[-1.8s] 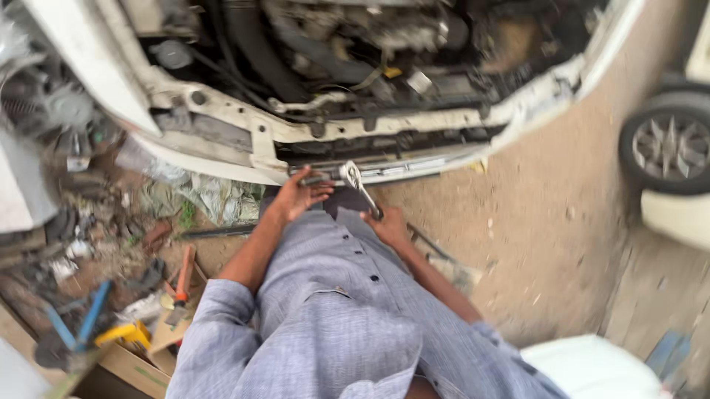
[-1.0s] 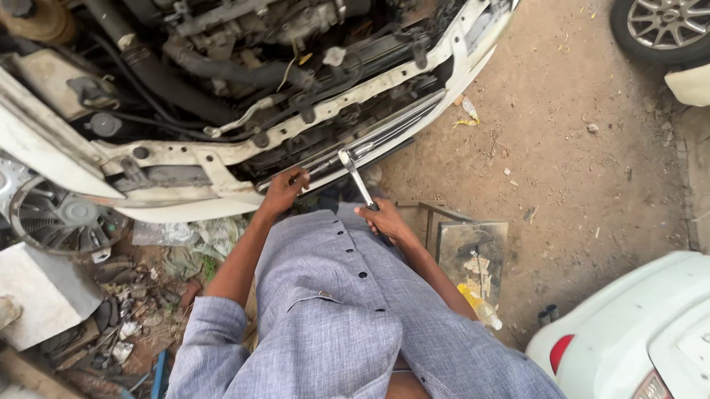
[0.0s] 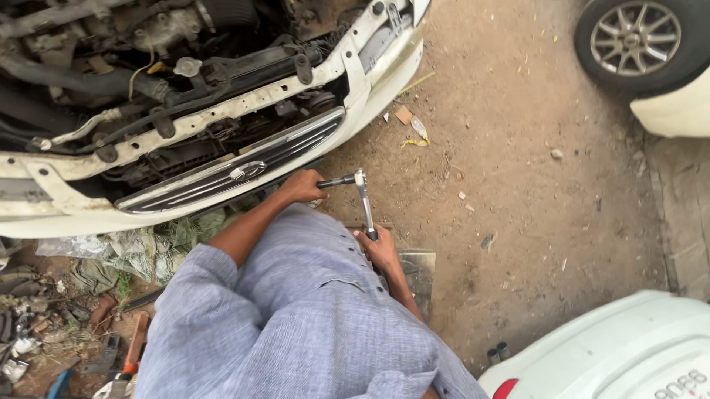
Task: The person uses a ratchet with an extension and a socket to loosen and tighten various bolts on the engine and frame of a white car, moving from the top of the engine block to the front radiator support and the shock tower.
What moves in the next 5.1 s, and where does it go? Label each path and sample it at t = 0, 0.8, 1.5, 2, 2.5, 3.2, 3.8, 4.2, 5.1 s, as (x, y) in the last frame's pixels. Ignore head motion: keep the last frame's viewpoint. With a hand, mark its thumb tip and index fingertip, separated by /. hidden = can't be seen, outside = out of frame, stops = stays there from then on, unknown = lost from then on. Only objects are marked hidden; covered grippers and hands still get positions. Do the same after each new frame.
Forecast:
chrome ratchet with black grip, extension and socket: (366, 205) (480, 89) outside outside outside outside outside outside outside
left hand: (325, 197)/(321, 194) (435, 91)/(428, 88) outside outside outside outside outside outside outside
right hand: (355, 234)/(364, 239) (478, 109)/(486, 116) outside outside outside outside outside outside outside

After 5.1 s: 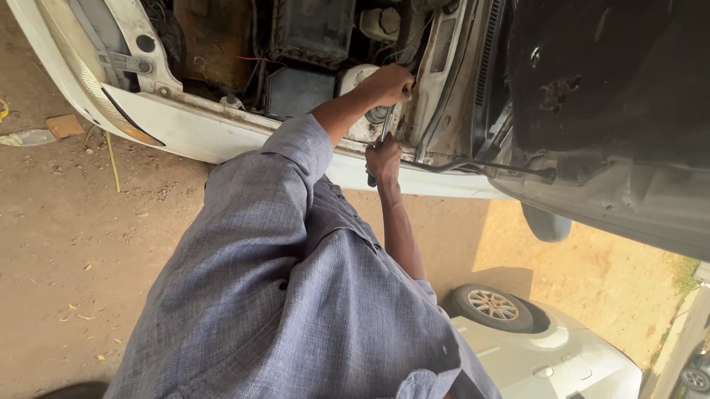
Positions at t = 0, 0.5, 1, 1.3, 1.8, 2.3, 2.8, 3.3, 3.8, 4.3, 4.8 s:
chrome ratchet with black grip, extension and socket: (387, 124) (375, 116) (378, 120) (379, 123) (393, 125) (385, 128) (378, 119) (346, 97) (332, 81) (326, 79) (332, 76)
left hand: (406, 96)/(404, 89) (413, 78)/(402, 78) (411, 82)/(402, 80) (413, 88)/(410, 78) (422, 82)/(416, 73) (412, 82)/(406, 84) (409, 69)/(400, 65) (355, 58)/(358, 61) (305, 125)/(313, 88) (293, 110)/(309, 76) (292, 107)/(311, 72)
right hand: (375, 144)/(378, 142) (351, 132)/(353, 136) (319, 111)/(318, 115) (357, 140)/(357, 141) (378, 154)/(383, 150) (373, 159)/(379, 149) (360, 151)/(372, 139) (337, 108)/(332, 108) (368, 84)/(370, 78) (352, 73)/(358, 38) (356, 64)/(356, 44)

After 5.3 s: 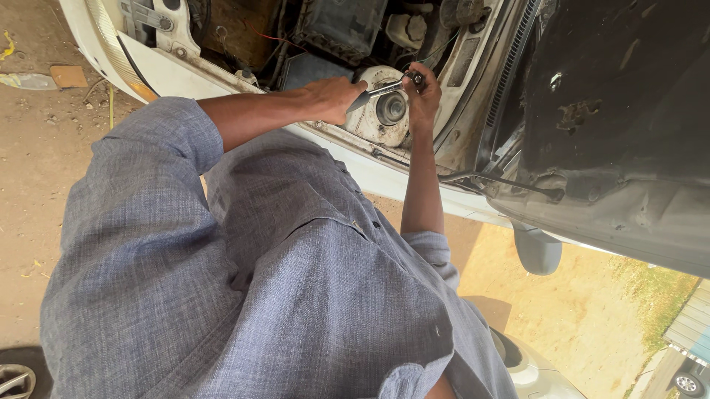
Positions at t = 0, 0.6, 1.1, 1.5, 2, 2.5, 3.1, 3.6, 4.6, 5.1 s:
chrome ratchet with black grip, extension and socket: (377, 92) (374, 92) (378, 94) (368, 58) (360, 64) (360, 109) (363, 119) (362, 139) (399, 117) (387, 115)
left hand: (335, 114)/(360, 84) (333, 116)/(354, 86) (336, 123)/(352, 93) (328, 38)/(339, 29) (319, 54)/(317, 43) (352, 114)/(320, 106) (356, 120)/(320, 109) (356, 139)/(321, 122) (379, 119)/(362, 92) (386, 105)/(376, 81)
right hand: (402, 77)/(411, 65) (402, 84)/(411, 63) (401, 74)/(415, 62) (408, 80)/(404, 71) (407, 81)/(399, 75) (412, 98)/(404, 113) (399, 122)/(399, 123) (396, 139)/(397, 144) (415, 144)/(397, 143) (415, 138)/(400, 138)

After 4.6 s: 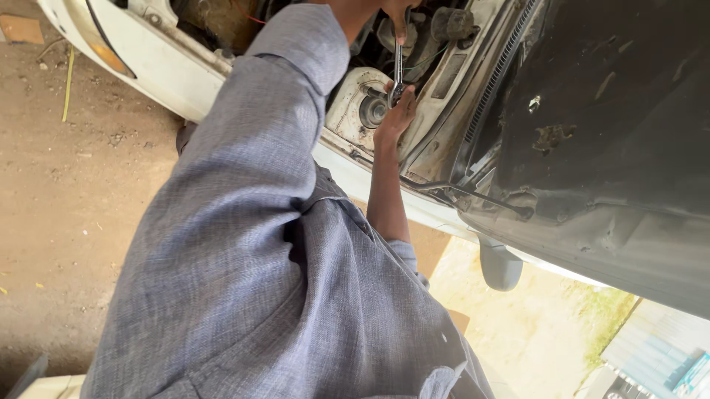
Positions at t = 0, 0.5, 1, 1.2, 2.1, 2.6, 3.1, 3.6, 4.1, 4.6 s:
chrome ratchet with black grip, extension and socket: (398, 55) (386, 52) (386, 48) (388, 50) (386, 50) (376, 50) (362, 126) (366, 106) (359, 104) (361, 85)
left hand: (376, 57)/(359, 21) (386, 40)/(377, 10) (393, 32)/(369, 14) (395, 32)/(369, 13) (393, 34)/(367, 9) (383, 33)/(353, 16) (335, 155)/(333, 140) (320, 107)/(322, 102) (313, 106)/(311, 105) (321, 81)/(325, 70)
right hand: (413, 89)/(394, 86) (414, 82)/(398, 81) (404, 76)/(391, 86) (398, 77)/(397, 79) (393, 80)/(395, 71) (396, 86)/(398, 83) (401, 94)/(400, 95) (398, 105)/(398, 109) (387, 111)/(395, 102) (394, 92)/(400, 90)

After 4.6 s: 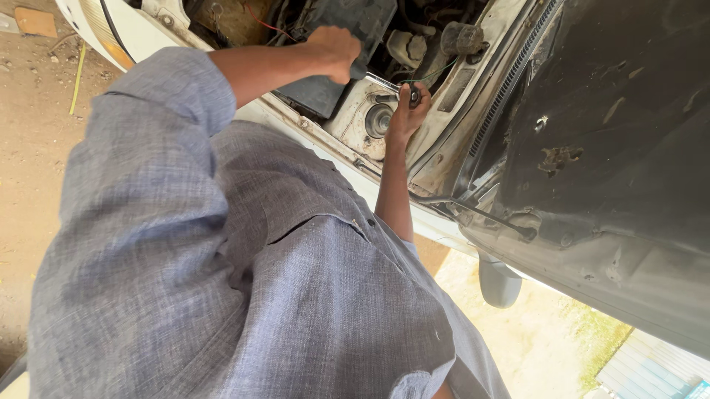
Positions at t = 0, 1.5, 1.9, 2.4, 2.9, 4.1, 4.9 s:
chrome ratchet with black grip, extension and socket: (375, 79) (372, 72) (368, 81) (376, 129) (384, 132) (383, 122) (389, 66)
left hand: (333, 75)/(338, 63) (338, 45)/(340, 44) (338, 53)/(340, 50) (345, 160)/(339, 142) (353, 157)/(351, 151) (342, 140)/(337, 141) (374, 45)/(376, 39)
right hand: (408, 86)/(415, 84) (384, 96)/(394, 88) (374, 112)/(380, 93) (397, 117)/(414, 100) (419, 127)/(418, 124) (412, 105)/(421, 102) (409, 100)/(393, 112)

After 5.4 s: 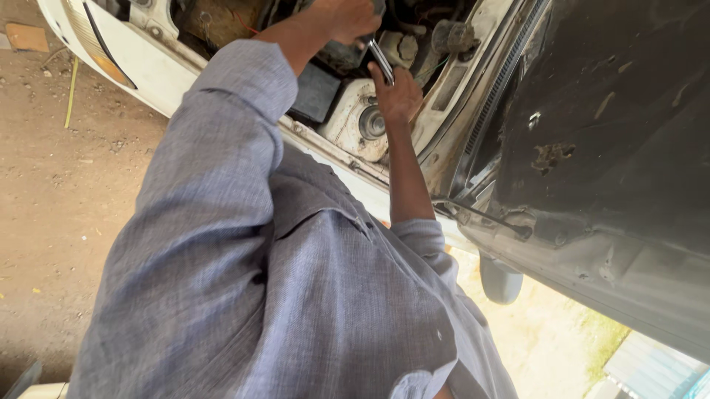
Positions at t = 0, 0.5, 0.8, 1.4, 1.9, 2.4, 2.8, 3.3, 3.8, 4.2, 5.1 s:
chrome ratchet with black grip, extension and socket: (375, 50) (379, 52) (379, 55) (375, 58) (392, 68) (367, 107) (259, 198) (232, 231) (258, 274) (243, 305) (155, 143)
left hand: (360, 48)/(359, 23) (375, 67)/(350, 32) (376, 70)/(349, 34) (374, 70)/(351, 33) (385, 76)/(370, 40) (359, 111)/(350, 91) (257, 213)/(238, 191) (226, 242)/(210, 224) (242, 273)/(236, 259) (232, 315)/(229, 296) (165, 161)/(153, 143)
right hand: (372, 66)/(391, 87) (391, 77)/(395, 83) (390, 79)/(395, 86) (387, 81)/(393, 84) (396, 93)/(400, 101) (385, 123)/(391, 129) (303, 221)/(303, 213) (285, 248)/(282, 245) (298, 299)/(295, 289) (287, 322)/(282, 315) (201, 154)/(204, 146)

